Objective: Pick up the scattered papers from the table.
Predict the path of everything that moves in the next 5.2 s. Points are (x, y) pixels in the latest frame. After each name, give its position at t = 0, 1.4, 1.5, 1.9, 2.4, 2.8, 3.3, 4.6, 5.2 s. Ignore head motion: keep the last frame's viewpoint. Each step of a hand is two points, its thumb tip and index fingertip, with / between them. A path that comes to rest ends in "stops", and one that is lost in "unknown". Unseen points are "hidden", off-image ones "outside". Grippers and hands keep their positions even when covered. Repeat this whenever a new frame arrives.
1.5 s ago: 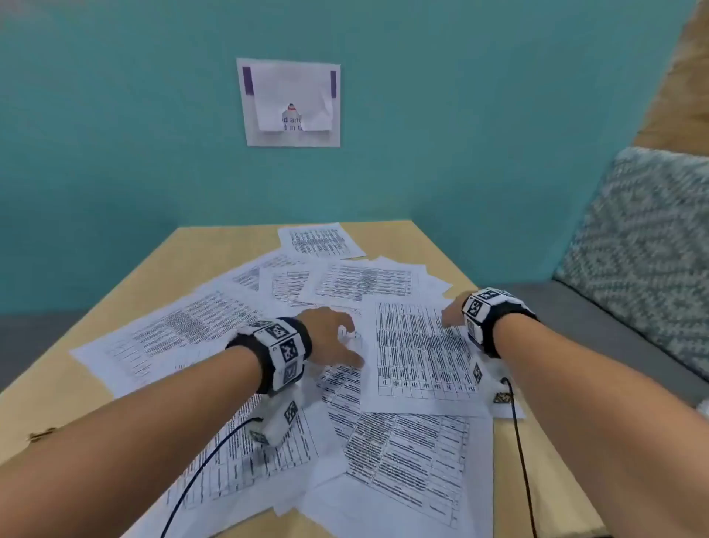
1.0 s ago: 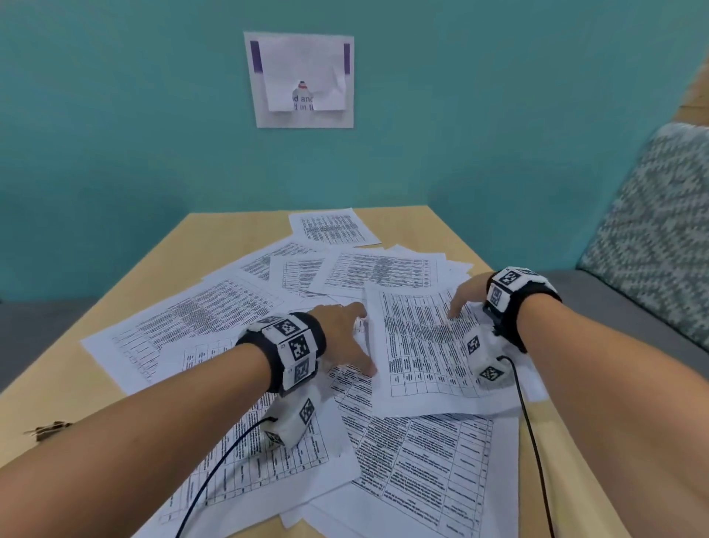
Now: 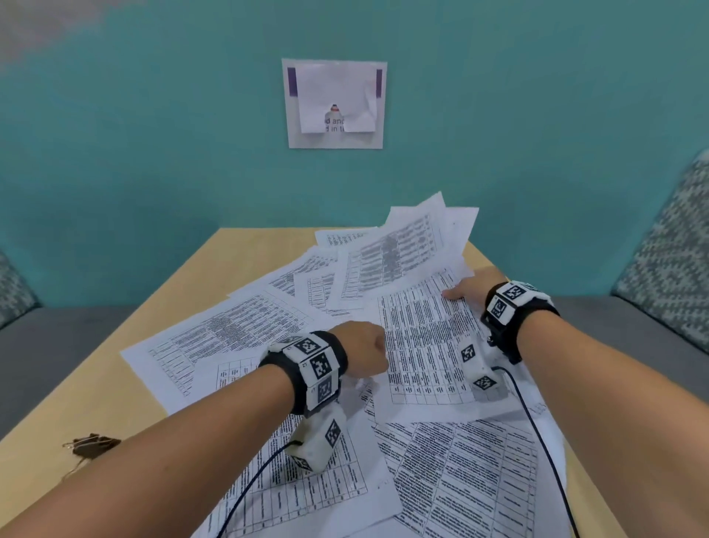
stack of printed papers: (427, 322) (440, 172) (439, 169) (430, 210) (373, 290) (356, 315) (358, 346) (355, 281) (342, 211)
left hand: (379, 359)/(380, 356) (380, 362)/(381, 357) (376, 353)/(381, 354) (271, 229)/(281, 243) (250, 316)/(246, 305) (284, 316)/(279, 316) (294, 345)/(283, 336) (287, 271)/(289, 259) (295, 232)/(288, 219)
right hand: (442, 295)/(467, 290) (504, 158)/(506, 172) (512, 156)/(507, 178) (467, 238)/(479, 232) (432, 281)/(443, 285) (385, 306)/(415, 313) (393, 322)/(412, 321) (406, 276)/(403, 257) (390, 240)/(393, 225)

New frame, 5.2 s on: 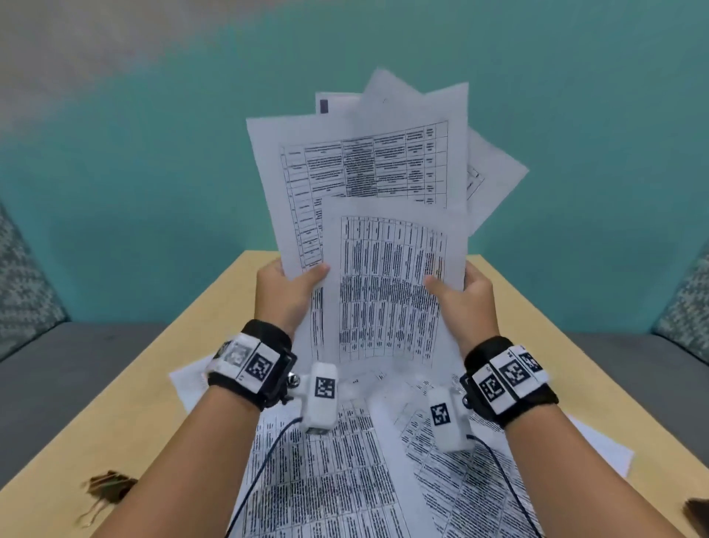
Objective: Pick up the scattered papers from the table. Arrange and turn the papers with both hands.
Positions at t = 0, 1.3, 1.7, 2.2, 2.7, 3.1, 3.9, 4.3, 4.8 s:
stack of printed papers: (377, 244) (385, 252) (381, 254) (380, 263) (386, 255) (383, 262) (378, 259) (377, 256) (368, 258)
left hand: (328, 264)/(321, 250) (317, 261)/(310, 249) (308, 258)/(298, 242) (307, 276)/(295, 249) (302, 276)/(299, 246) (303, 283)/(302, 257) (304, 285)/(309, 264) (316, 266)/(308, 251) (314, 273)/(312, 251)
right hand: (427, 275)/(430, 260) (437, 239)/(449, 234) (435, 248)/(467, 235) (437, 253)/(443, 257) (451, 245)/(464, 256) (444, 249)/(442, 256) (421, 267)/(440, 268) (422, 263)/(427, 245) (417, 261)/(425, 263)

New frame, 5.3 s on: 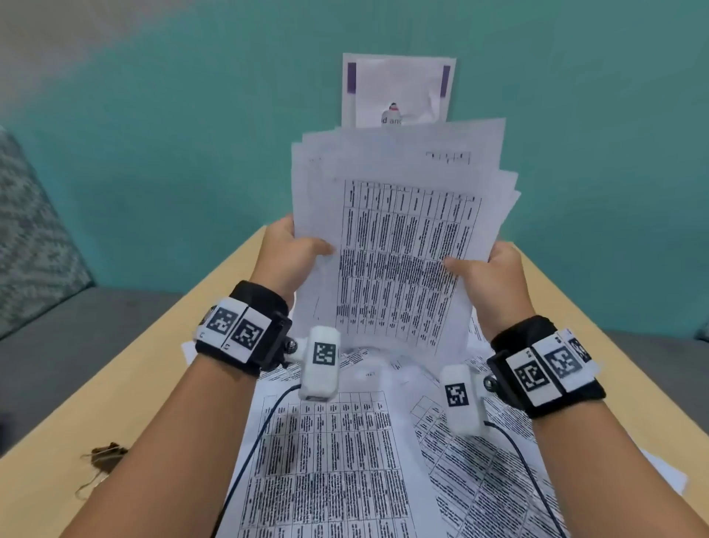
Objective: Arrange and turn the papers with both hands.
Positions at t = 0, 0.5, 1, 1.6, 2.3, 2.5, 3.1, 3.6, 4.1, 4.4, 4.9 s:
stack of printed papers: (397, 246) (378, 245) (373, 214) (422, 251) (397, 279) (400, 269) (420, 224) (352, 232) (404, 240) (403, 263) (401, 266)
left hand: (330, 253)/(328, 226) (322, 243)/(318, 219) (327, 236)/(306, 224) (322, 249)/(320, 231) (314, 271)/(318, 248) (312, 264)/(313, 240) (342, 243)/(271, 239) (326, 245)/(304, 215) (351, 241)/(345, 214) (349, 248)/(343, 221) (349, 253)/(346, 224)
right hand: (446, 258)/(445, 236) (442, 261)/(458, 241) (421, 265)/(412, 266) (479, 256)/(489, 237) (461, 272)/(464, 253) (467, 262)/(474, 243) (484, 245)/(492, 249) (452, 247)/(505, 226) (457, 235)/(459, 227) (461, 259)/(457, 238) (454, 273)/(453, 241)

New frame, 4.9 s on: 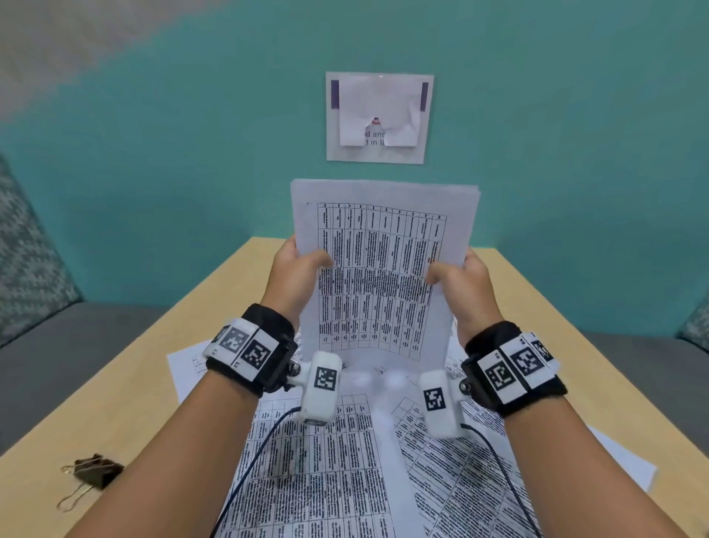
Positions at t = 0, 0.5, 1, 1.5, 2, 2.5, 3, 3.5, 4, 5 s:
stack of printed papers: (380, 273) (383, 275) (340, 282) (351, 349) (349, 352) (350, 352) (340, 340) (348, 345) (357, 357) (373, 387)
small bunch of printed sheets: (465, 471) (465, 471) (465, 471) outside outside (465, 507) (440, 508) (462, 367) (517, 238) (374, 410)
left hand: (329, 262)/(326, 234) (337, 278)/(335, 254) (307, 298)/(298, 267) (314, 375)/(292, 356) (306, 373)/(287, 361) (307, 369)/(284, 356) (306, 364)/(285, 353) (305, 367)/(280, 355) (308, 370)/(280, 349) (308, 369)/(302, 368)
right hand: (430, 278)/(429, 248) (429, 298)/(424, 276) (445, 257)/(438, 262) (481, 424)/(512, 382) (464, 409)/(486, 376) (463, 400)/(474, 390) (443, 414)/(445, 400) (488, 344)/(517, 315) (551, 239)/(593, 241) (432, 360)/(443, 357)

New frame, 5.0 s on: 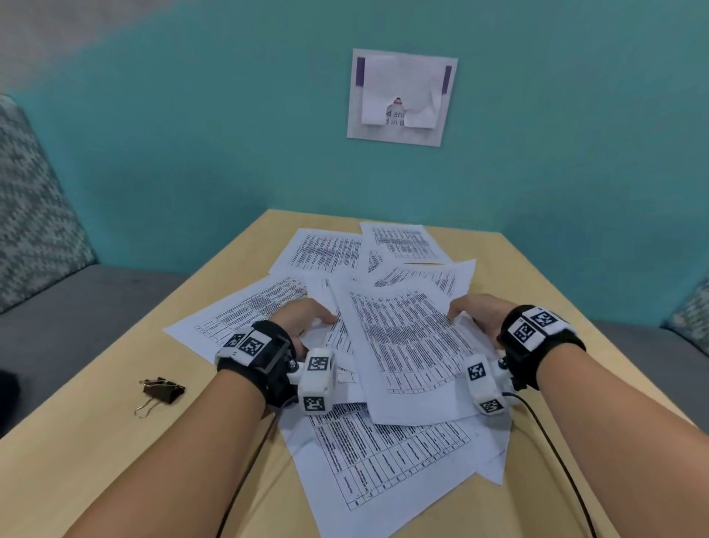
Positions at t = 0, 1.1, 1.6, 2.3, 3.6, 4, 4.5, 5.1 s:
stack of printed papers: (393, 342) (422, 199) (418, 225) (419, 225) (442, 187) (417, 242) (412, 251) (430, 197)
left hand: (337, 321)/(330, 321) (358, 210)/(368, 183) (359, 231)/(368, 204) (357, 230)/(367, 207) (285, 159)/(288, 162) (320, 226)/(301, 200) (319, 244)/(320, 223) (340, 194)/(300, 201)
right hand: (447, 321)/(455, 321) (461, 206)/(497, 217) (456, 226)/(475, 234) (460, 222)/(468, 231) (474, 223)/(480, 218) (470, 254)/(476, 241) (468, 276)/(464, 250) (467, 232)/(468, 240)

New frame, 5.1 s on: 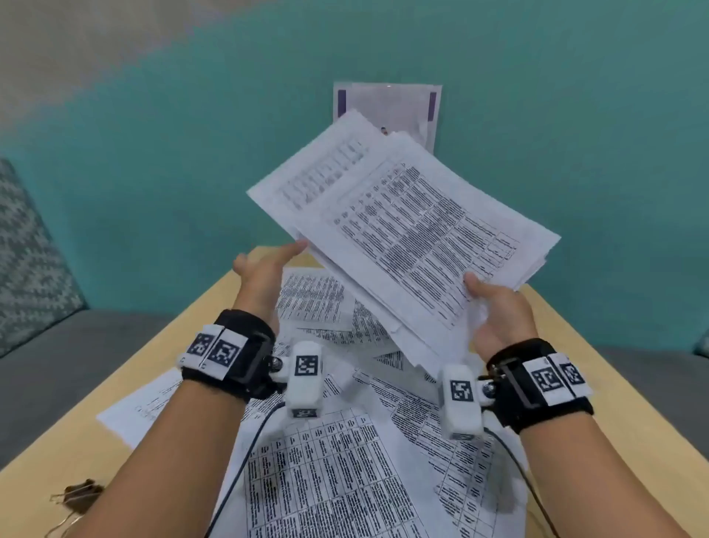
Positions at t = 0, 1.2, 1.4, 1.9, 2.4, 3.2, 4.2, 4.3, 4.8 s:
stack of printed papers: (412, 238) (392, 250) (394, 268) (396, 273) (359, 254) (394, 252) (389, 302) (393, 307) (396, 309)
left hand: (307, 242)/(268, 248) (331, 261)/(332, 231) (337, 266)/(332, 242) (330, 259)/(329, 236) (302, 249)/(290, 224) (270, 205)/(282, 208) (303, 281)/(309, 266) (303, 288)/(309, 270) (321, 304)/(326, 281)
right hand: (457, 277)/(461, 282) (446, 254)/(446, 243) (438, 261)/(441, 245) (454, 265)/(454, 234) (434, 279)/(444, 261) (468, 282)/(474, 265) (470, 295)/(465, 273) (477, 303)/(473, 283) (460, 316)/(457, 291)

